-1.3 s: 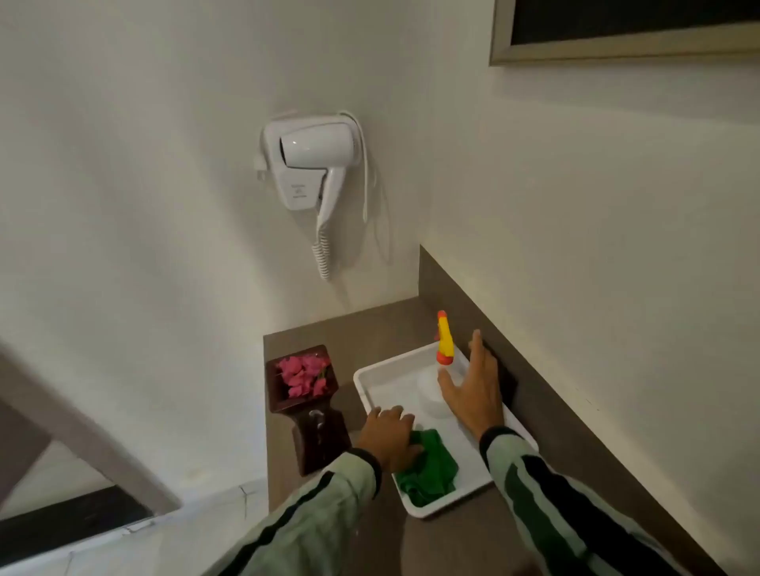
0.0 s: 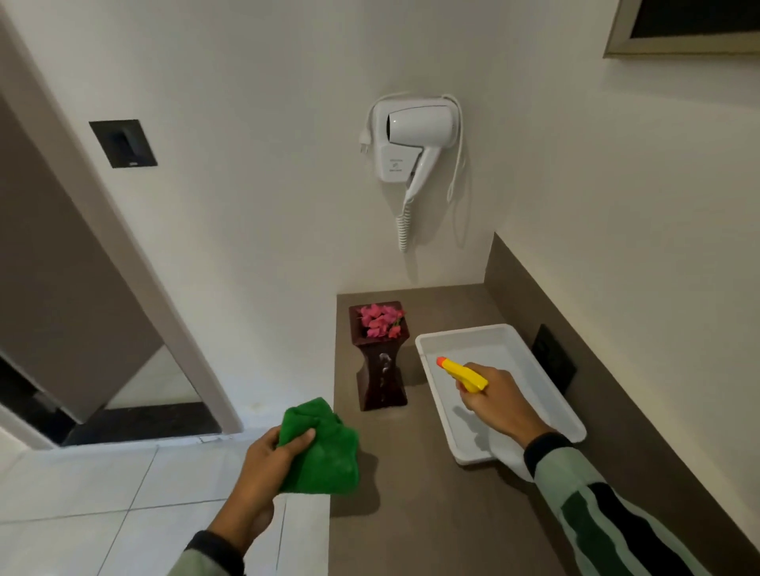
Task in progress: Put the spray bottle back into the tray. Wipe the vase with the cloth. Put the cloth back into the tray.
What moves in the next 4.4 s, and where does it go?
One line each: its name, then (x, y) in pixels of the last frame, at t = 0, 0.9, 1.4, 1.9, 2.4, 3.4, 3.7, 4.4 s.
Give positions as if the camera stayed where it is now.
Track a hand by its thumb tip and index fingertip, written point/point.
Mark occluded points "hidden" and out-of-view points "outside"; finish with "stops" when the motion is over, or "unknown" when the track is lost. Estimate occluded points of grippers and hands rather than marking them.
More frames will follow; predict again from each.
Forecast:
white spray bottle with yellow nozzle: (492, 422) (506, 369) stops
green cloth: (319, 449) (352, 448) (380, 433) (425, 394) (387, 362) (378, 390) (360, 404) (485, 415)
left hand: (315, 433)/(313, 426) (344, 442)/(342, 427) (378, 412)/(379, 403) (365, 327)/(343, 287) (374, 338)/(362, 295) (375, 338)/(363, 297) (372, 328)/(354, 290) (473, 415)/(465, 403)
right hand: (461, 386)/(460, 392) (497, 347)/(514, 343) (383, 438)/(383, 417) (418, 395)/(435, 384) (359, 372)/(400, 354) (366, 394)/(395, 385) (357, 403)/(363, 391) (496, 407)/(500, 408)

